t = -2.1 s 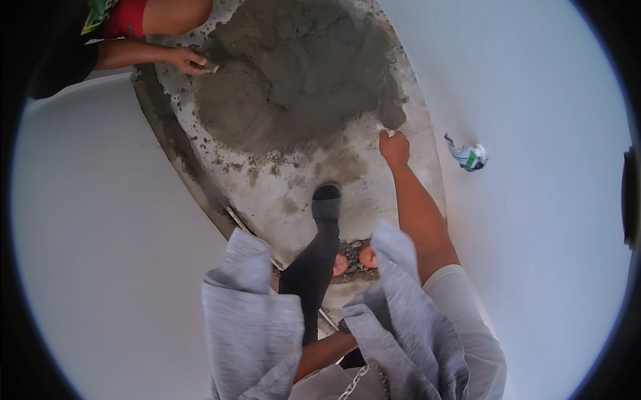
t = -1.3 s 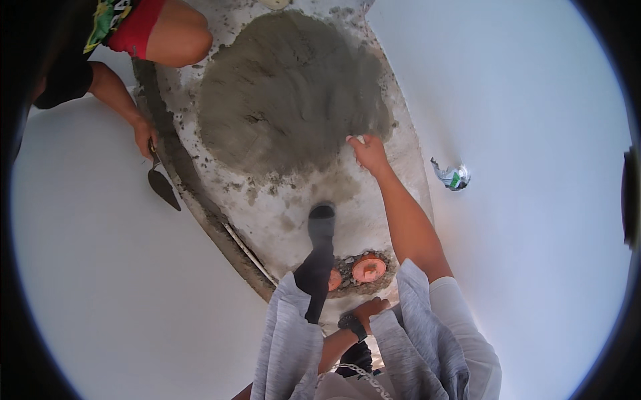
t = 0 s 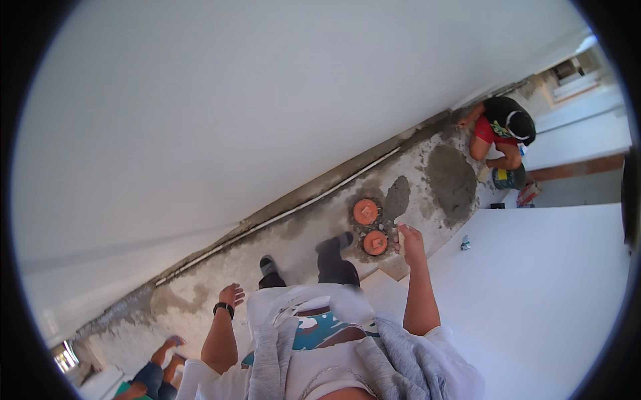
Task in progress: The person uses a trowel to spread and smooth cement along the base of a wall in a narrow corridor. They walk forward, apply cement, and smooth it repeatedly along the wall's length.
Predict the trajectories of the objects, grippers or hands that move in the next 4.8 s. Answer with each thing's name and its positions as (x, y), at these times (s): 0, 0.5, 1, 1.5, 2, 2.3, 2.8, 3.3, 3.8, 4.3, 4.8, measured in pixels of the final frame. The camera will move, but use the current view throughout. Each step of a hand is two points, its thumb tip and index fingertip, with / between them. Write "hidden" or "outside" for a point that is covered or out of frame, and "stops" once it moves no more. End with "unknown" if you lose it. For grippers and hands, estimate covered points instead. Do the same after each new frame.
pointed metal trowel with pale handle: (397, 207) (255, 269) (167, 301) (112, 316) (90, 328) (87, 334) (82, 341) (83, 347) (86, 349) (88, 343) (93, 341)
left hand: (234, 282)/(239, 285) (216, 355)/(221, 351) (282, 379)/(285, 374) (209, 387)/(211, 382) (176, 371)/(178, 366) (141, 370)/(143, 367) (136, 383)/(138, 381) (139, 397)/(140, 396) (96, 376)/(97, 376) (95, 357)/(95, 355) (103, 371)/(103, 370)
right hand: (400, 223)/(398, 232) (265, 281)/(276, 285) (176, 306)/(184, 304) (114, 316)/(117, 314) (91, 328)/(91, 326) (87, 332)/(88, 331) (83, 341)/(84, 340) (84, 348)/(85, 348) (88, 353)/(90, 353) (91, 349)/(92, 350) (95, 346)/(97, 346)

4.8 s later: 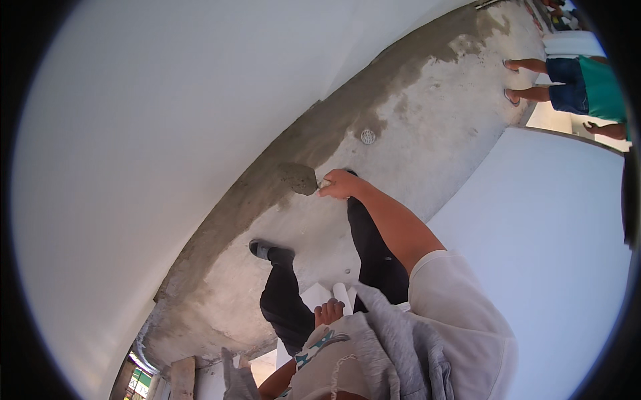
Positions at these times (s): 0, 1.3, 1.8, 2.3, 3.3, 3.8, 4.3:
pointed metal trowel with pale handle: (304, 182) (294, 145) (302, 134) (314, 123) (301, 139) (317, 130) (332, 124)
left hand: (339, 309)/(337, 302) (253, 223)/(252, 220) (251, 217)/(248, 212) stops
right hand: (319, 195)/(328, 193) (313, 148)/(308, 139) (313, 135)/(313, 127) (324, 126)/(323, 119) (307, 145)/(316, 145) (318, 134)/(331, 136) (333, 127)/(347, 133)

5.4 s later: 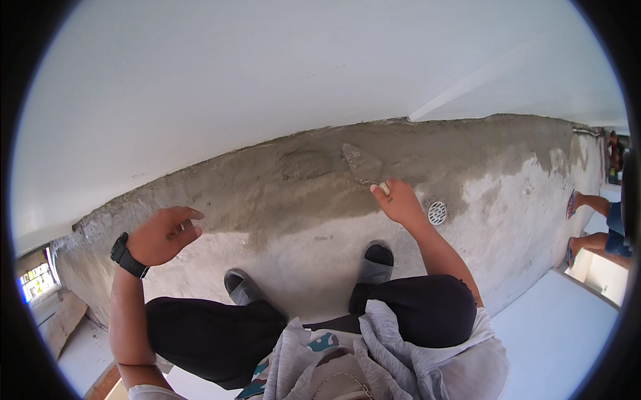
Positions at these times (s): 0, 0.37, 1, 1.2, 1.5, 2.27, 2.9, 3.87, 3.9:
pointed metal trowel with pale handle: (366, 168) (333, 171) (417, 174) (444, 157) (445, 160) (415, 158) (459, 146) (441, 157) (425, 160)
left hand: (198, 230)/(199, 218) (189, 244)/(192, 230) (203, 245)/(205, 230) (204, 242)/(205, 227) (205, 240)/(207, 226) (210, 233)/(210, 219) (209, 229)/(209, 221) (205, 224)/(205, 216) (204, 222)/(203, 214)
right hand: (374, 188)/(387, 195) (340, 189)/(357, 194) (417, 192)/(421, 200) (436, 184)/(446, 180) (437, 183)/(449, 175) (429, 169)/(436, 176) (461, 161)/(465, 170) (451, 173)/(462, 182) (440, 178)/(452, 184)

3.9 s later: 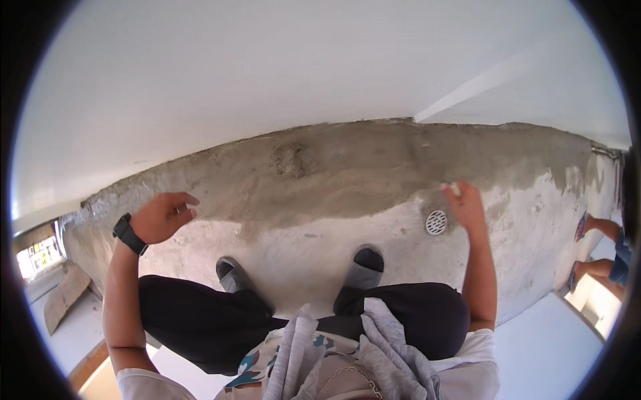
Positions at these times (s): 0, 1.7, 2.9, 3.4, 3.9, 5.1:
pointed metal trowel with pale handle: (429, 165) (455, 175) (458, 152) (476, 154) (468, 156) (481, 155)
left hand: (192, 213)/(193, 205) (183, 223)/(187, 211) (191, 215)/(195, 208) (189, 217)/(193, 211) (187, 214)/(192, 211) (182, 222)/(188, 220)
right hand: (443, 187)/(456, 194) (454, 192)/(453, 206) (466, 164)/(470, 176) (486, 168)/(492, 184) (480, 173)/(486, 183) (490, 170)/(497, 172)

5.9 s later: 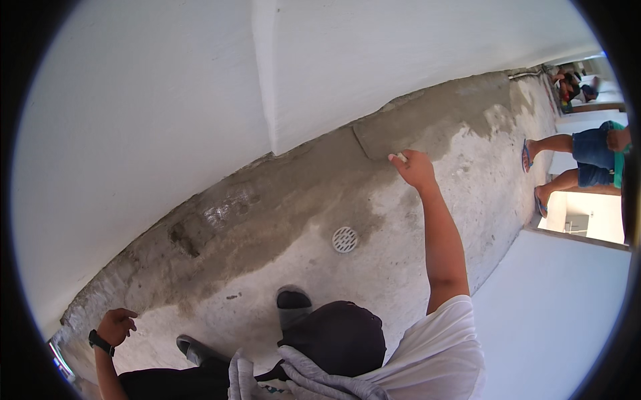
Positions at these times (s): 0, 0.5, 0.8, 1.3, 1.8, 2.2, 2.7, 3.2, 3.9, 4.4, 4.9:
pointed metal trowel with pale handle: (374, 146) (383, 144) (380, 147) (384, 144) (395, 141) (388, 140) (392, 138) (402, 137) (388, 142) (378, 136) (384, 140)
left hand: (129, 323)/(134, 319) (128, 323)/(133, 320) (125, 321)/(131, 319) (125, 320)/(130, 316) (124, 322)/(130, 319) (122, 320)/(129, 317) (122, 322)/(128, 319) (123, 326)/(129, 321) (117, 324)/(124, 320) stops
right hand: (390, 156)/(403, 162) (395, 150)/(409, 158) (394, 153)/(406, 161) (399, 147)/(412, 156) (409, 146)/(420, 152) (404, 148)/(415, 153) (406, 147)/(417, 153) (406, 151)/(415, 157) (392, 156)/(401, 162) (379, 147)/(386, 155) (386, 155)/(396, 161)

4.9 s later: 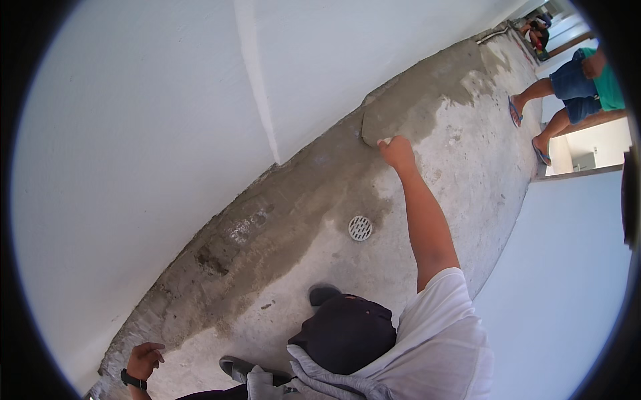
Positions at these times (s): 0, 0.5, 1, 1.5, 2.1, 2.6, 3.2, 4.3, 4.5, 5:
pointed metal trowel with pale handle: (374, 131) (392, 127) (342, 160) (371, 146) (375, 170) (390, 144) (390, 147) (359, 180) (337, 182) (329, 193)
left hand: (155, 354)/(162, 349) (154, 352)/(161, 349) (154, 350)/(160, 346) (154, 356)/(161, 352) (155, 356)/(162, 351) (152, 362)/(159, 357) (150, 358)/(157, 352) (149, 372)/(154, 363) (150, 376)/(153, 367) (154, 381)/(155, 370)
right hand: (379, 143)/(389, 147) (395, 136)/(406, 140) (352, 173)/(365, 176) (376, 159)/(388, 163) (382, 185)/(394, 188) (398, 153)/(410, 158) (396, 161)/(409, 166) (350, 205)/(364, 206) (338, 208)/(352, 207) (318, 221)/(333, 219)

